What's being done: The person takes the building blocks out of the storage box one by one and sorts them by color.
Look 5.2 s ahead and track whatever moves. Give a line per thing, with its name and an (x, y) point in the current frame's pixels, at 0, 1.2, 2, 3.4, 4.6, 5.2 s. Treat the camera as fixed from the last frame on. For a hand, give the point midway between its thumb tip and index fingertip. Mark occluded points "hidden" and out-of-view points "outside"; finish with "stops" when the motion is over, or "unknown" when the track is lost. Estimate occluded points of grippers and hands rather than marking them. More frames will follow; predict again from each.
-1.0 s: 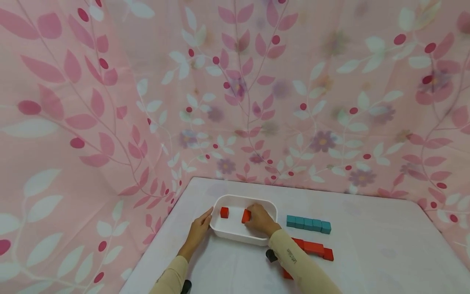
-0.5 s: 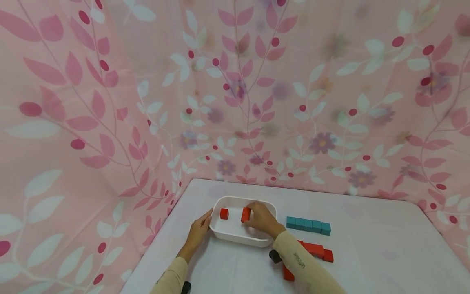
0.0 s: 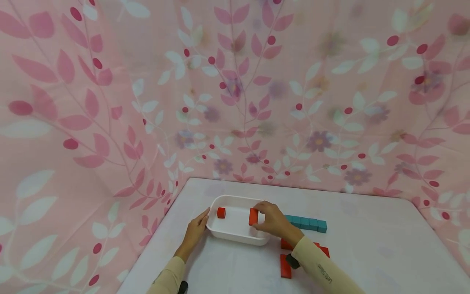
red rectangular block: (253, 217) (298, 259) (295, 264) stops
right hand: (250, 219) (294, 260) (291, 268) (277, 253) (224, 210) (222, 215)

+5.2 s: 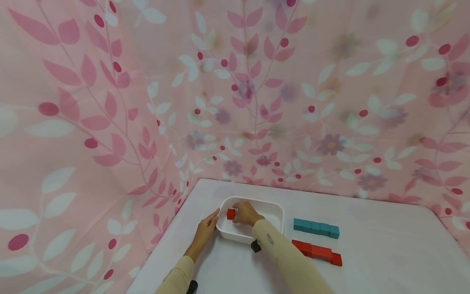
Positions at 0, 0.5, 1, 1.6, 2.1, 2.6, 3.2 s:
small red cube: (231, 214) (231, 214) (237, 207) (256, 205) (283, 220) (311, 242) (318, 268)
right hand: (231, 217) (230, 216) (236, 209) (256, 206) (282, 222) (311, 246) (318, 271)

